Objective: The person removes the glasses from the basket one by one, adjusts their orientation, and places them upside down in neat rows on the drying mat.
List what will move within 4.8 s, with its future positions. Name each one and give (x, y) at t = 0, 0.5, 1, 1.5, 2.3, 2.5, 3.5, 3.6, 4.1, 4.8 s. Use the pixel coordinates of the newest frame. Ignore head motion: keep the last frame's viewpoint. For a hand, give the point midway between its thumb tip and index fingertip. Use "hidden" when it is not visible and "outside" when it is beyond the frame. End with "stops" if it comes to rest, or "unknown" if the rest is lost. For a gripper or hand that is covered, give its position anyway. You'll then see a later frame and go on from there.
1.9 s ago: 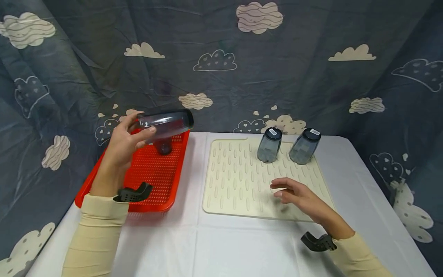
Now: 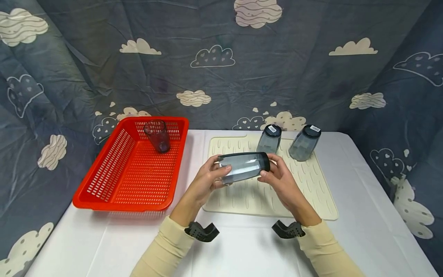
smoky blue drinking glass: (244, 166) (245, 165) (246, 161) (244, 147) (243, 126) (242, 124) (232, 128) (232, 127) (233, 136) (233, 139)
left hand: (235, 161) (236, 161) (238, 158) (216, 153) (207, 156) (206, 156) (206, 157) (207, 157) (208, 160) (210, 164)
right hand: (268, 163) (267, 159) (263, 157) (262, 140) (256, 117) (254, 115) (236, 117) (236, 117) (237, 124) (236, 128)

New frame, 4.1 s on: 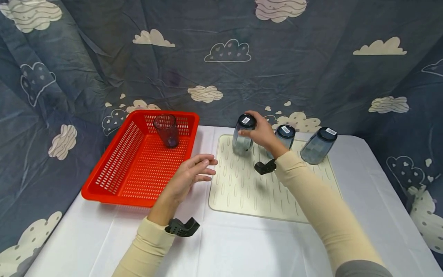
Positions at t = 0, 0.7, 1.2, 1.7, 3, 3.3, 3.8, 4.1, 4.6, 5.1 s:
left hand: (219, 160) (221, 164) (220, 164) (218, 162) (194, 155) (176, 140) (168, 121) (173, 117) (177, 119) (178, 123)
right hand: (249, 122) (248, 127) (248, 128) (248, 128) (270, 148) (297, 169) (298, 181) (298, 187) (301, 189) (303, 194)

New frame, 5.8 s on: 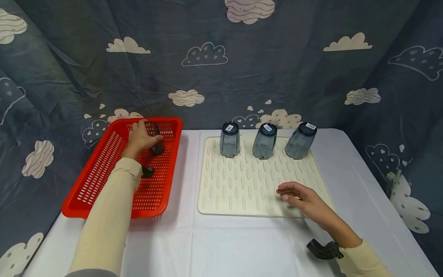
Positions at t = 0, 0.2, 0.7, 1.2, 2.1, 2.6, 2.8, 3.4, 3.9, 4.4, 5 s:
smoky blue drinking glass with purple sticker: (153, 138) (153, 138) (153, 138) (150, 141) (148, 145) (137, 132) (134, 130) (157, 139) (187, 148) (208, 160) (243, 150)
left hand: (162, 130) (161, 130) (161, 131) (158, 138) (156, 140) (140, 126) (136, 125) (157, 130) (184, 140) (206, 154) (234, 144)
right hand: (285, 191) (285, 191) (289, 191) (290, 188) (289, 188) (291, 186) (290, 186) (292, 185) (291, 184) (288, 180) (266, 149)

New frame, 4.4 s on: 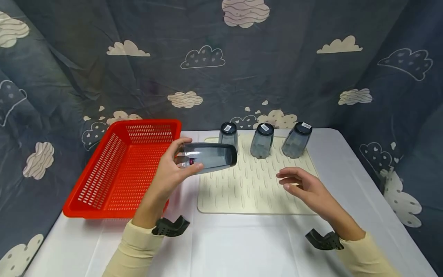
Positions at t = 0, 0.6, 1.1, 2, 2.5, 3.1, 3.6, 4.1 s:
smoky blue drinking glass with purple sticker: (208, 157) (242, 147) (245, 149) (266, 148) (273, 153) (269, 164) (261, 164) (258, 164)
left hand: (205, 152) (233, 142) (235, 144) (229, 157) (229, 162) (228, 167) (229, 171) (226, 172)
right hand: (285, 177) (264, 147) (266, 149) (285, 146) (290, 152) (277, 155) (266, 154) (263, 153)

